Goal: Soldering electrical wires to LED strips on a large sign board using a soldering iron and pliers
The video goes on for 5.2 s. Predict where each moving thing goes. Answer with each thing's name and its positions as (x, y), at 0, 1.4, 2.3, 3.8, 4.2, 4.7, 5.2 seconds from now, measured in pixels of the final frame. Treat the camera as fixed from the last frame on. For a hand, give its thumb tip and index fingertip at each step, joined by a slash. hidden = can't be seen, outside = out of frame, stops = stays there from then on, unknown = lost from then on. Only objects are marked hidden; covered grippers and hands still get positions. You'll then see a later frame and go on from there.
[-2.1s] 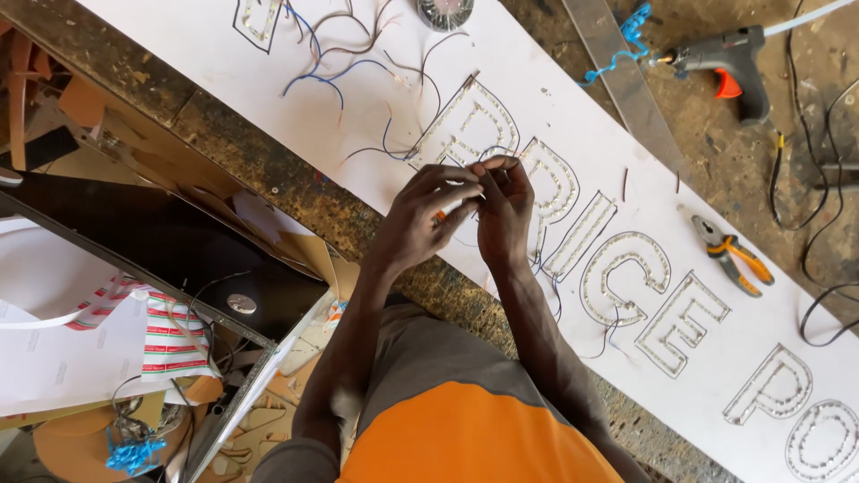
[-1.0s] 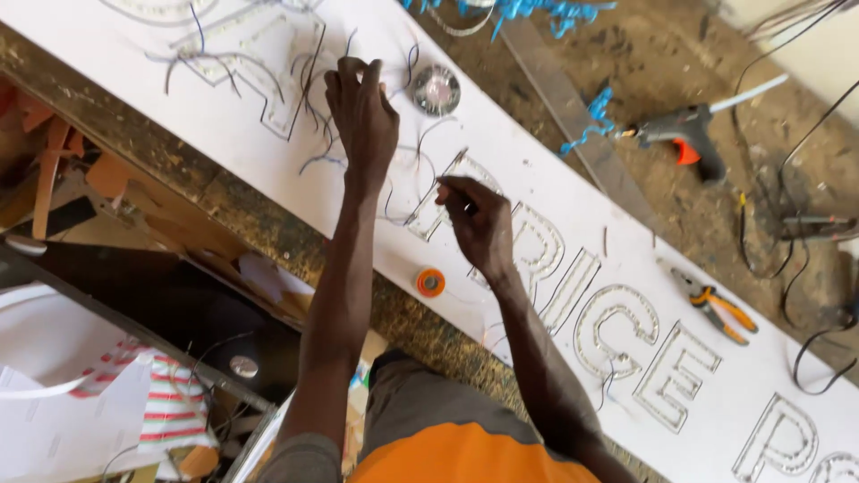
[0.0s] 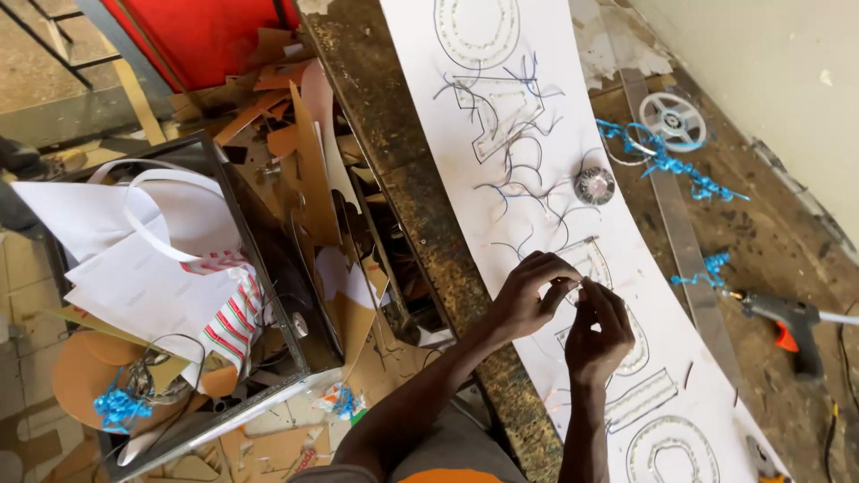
short black wire: (577, 288) outside outside outside stops
short blue wire: (564, 282) outside outside outside stops
left hand: (574, 282)/(582, 282) outside outside (581, 381)/(585, 377) (537, 279)/(542, 276) (496, 183)/(492, 174) (497, 195)/(503, 191)
right hand: (588, 288)/(585, 281) outside outside (589, 398)/(582, 388) (557, 302)/(547, 294) (528, 200)/(530, 186) (514, 194)/(516, 195)

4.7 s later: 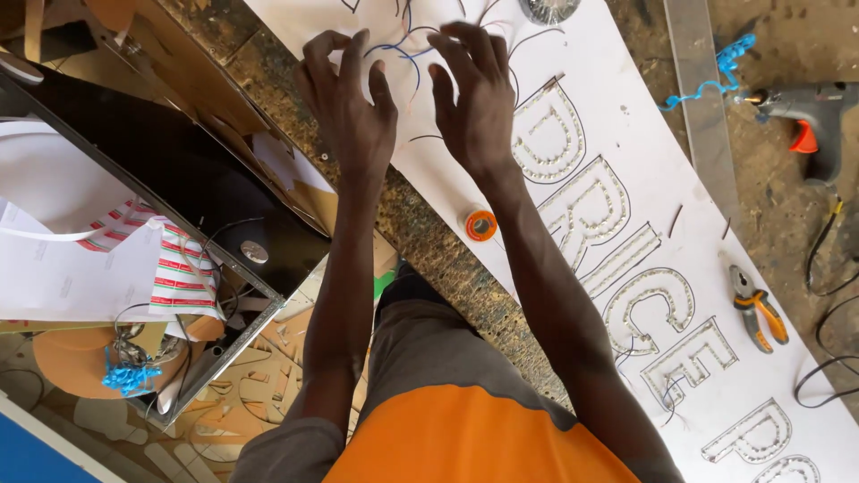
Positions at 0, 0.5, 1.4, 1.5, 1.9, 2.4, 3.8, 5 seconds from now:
short blue wire: hidden (425, 54) (517, 75) (513, 88) (520, 173) (620, 358) (753, 482) (735, 481)
short black wire: hidden hidden (474, 122) (470, 131) (496, 202) (580, 388) (734, 482) outside
short blue wire: (396, 54) (394, 53) (446, 87) (455, 87) (486, 149) (597, 333) (761, 469) outside
short blue wire: hidden (367, 49) (397, 80) (407, 84) (458, 167) (555, 333) (732, 458) outside
short black wire: hidden hidden (441, 150) (448, 156) (463, 198) (544, 376) outside hidden
left hand: (375, 55)/(366, 35) (392, 61)/(395, 56) (421, 111)/(421, 109) (433, 117)/(432, 107) (463, 159)/(463, 155) (572, 338)/(566, 328) (746, 470)/(734, 457) outside
right hand: (435, 64)/(431, 38) (417, 50)/(419, 53) (501, 94)/(502, 74) (495, 113)/(495, 93) (502, 199)/(503, 175) (619, 378)/(617, 367) outside/(766, 478) outside

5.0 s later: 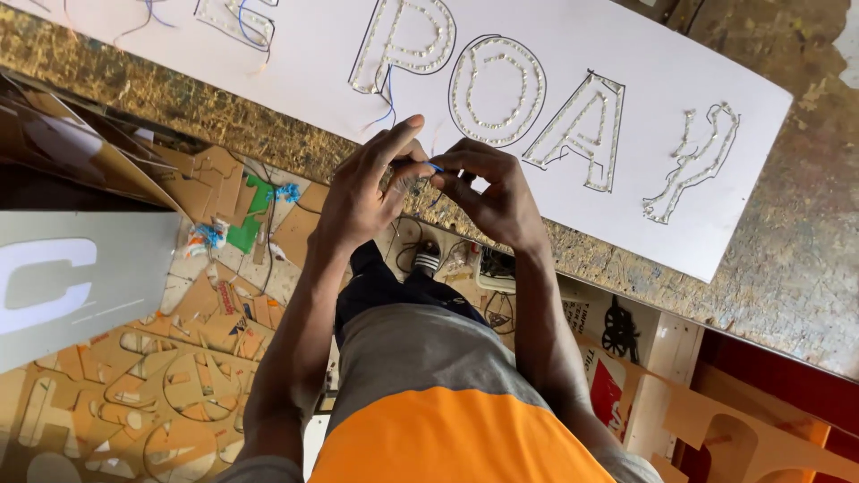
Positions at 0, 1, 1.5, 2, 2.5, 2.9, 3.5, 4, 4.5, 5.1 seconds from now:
short blue wire: (432, 166) (460, 152) (492, 136) stops
short blue wire: (403, 168) (430, 153) (407, 157) (566, 158) (582, 154) (582, 154) (582, 154) (582, 154) (582, 154) hidden
short black wire: hidden hidden (379, 123) (422, 118) (455, 184) (500, 185) (497, 153) (486, 155) stops
left hand: (423, 171)/(415, 119) (426, 155)/(436, 140) (400, 140)/(394, 131) (432, 138)/(430, 136) (485, 150)/(487, 151) (492, 172)/(496, 173) (350, 157)/(358, 152) (188, 112)/(196, 104) (1, 59)/(21, 58) outside
right hand: (430, 178)/(424, 167) (463, 163)/(457, 163) (496, 131)/(492, 130) (579, 145)/(577, 137) (557, 161)/(550, 145) (521, 145)/(515, 142) (512, 87)/(508, 89) (218, 101)/(216, 103) (22, 25)/(29, 32) outside

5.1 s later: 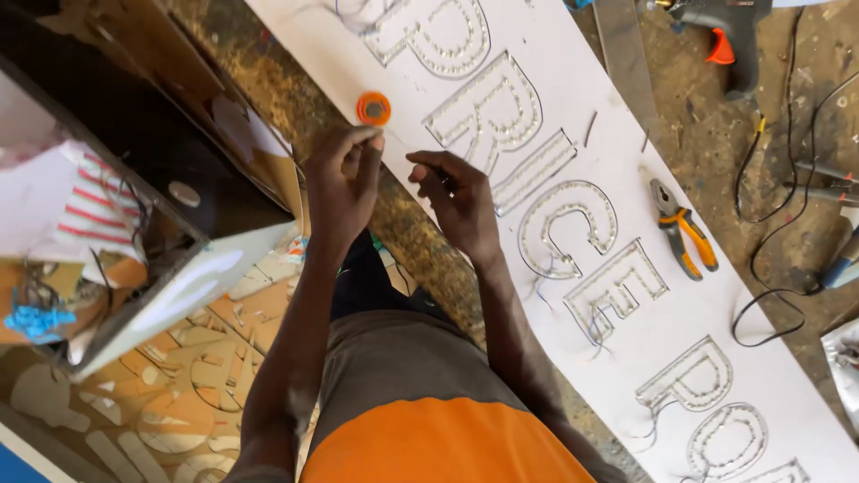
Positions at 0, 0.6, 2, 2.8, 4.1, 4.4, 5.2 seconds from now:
short blue wire: hidden (343, 22) (331, 20) outside outside (328, 56) (506, 408)
short black wire: hidden (330, 16) (311, 17) outside (300, 18) (312, 84) (487, 456)
left hand: (379, 140)/(380, 129) (323, 19)/(314, 8) (288, 8)/(297, 16) outside outside (296, 3)/(316, 8) (516, 417)/(514, 401)
right hand: (417, 169)/(409, 157) (341, 7)/(336, 5) (347, 7)/outside outside outside (318, 67)/(311, 66) (518, 453)/(513, 442)

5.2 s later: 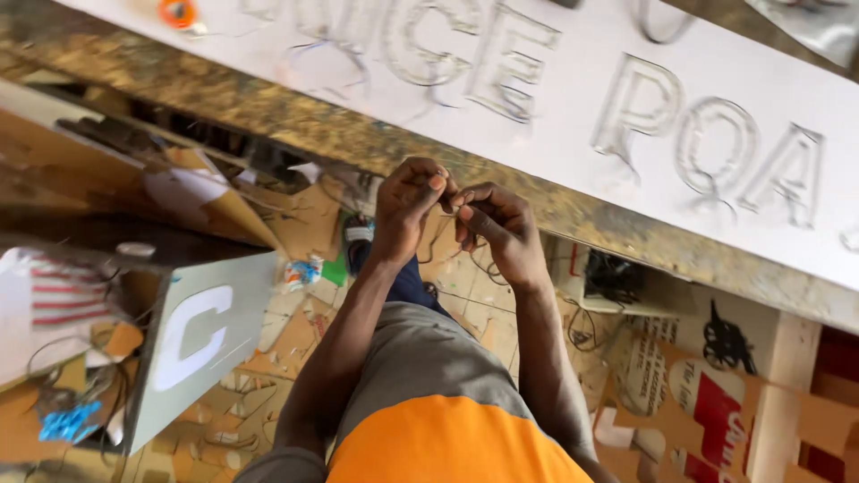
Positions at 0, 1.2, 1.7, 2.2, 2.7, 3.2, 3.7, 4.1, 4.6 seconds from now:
short blue wire: (450, 197) (770, 206) outside outside stops
short black wire: (443, 235) (777, 265) outside stops
left hand: (440, 178)/(438, 172) (780, 174)/(772, 175) outside outside (689, 182)/(699, 177) (425, 142)/(435, 128) (256, 43)/(260, 35) outside outside
right hand: (462, 210)/(455, 205) (803, 249)/(792, 245) outside outside (738, 177)/(732, 169) (453, 151)/(441, 151) (284, 51)/(274, 55) outside outside

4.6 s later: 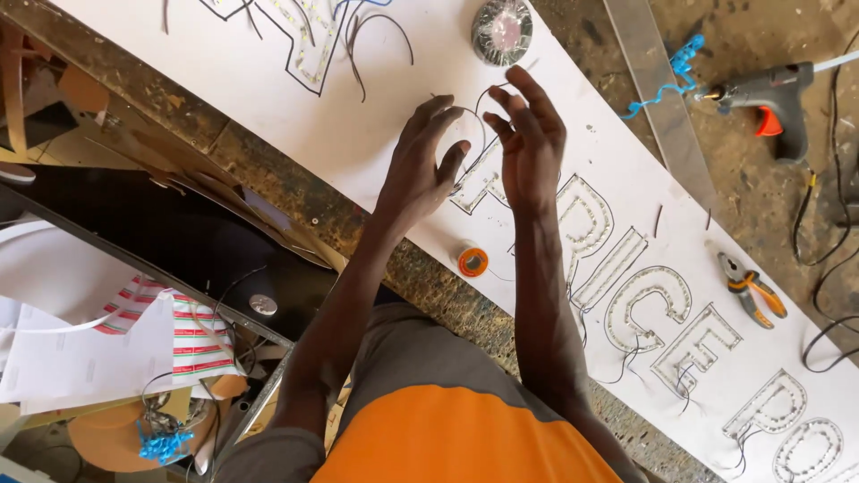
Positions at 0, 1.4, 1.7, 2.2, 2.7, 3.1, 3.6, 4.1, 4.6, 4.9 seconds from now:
short black wire: (483, 99) outside outside outside outside outside stops
left hand: (463, 143)/(461, 110) outside outside outside outside outside outside outside outside outside
right hand: (513, 102)/(511, 72) outside outside outside outside outside outside outside outside outside

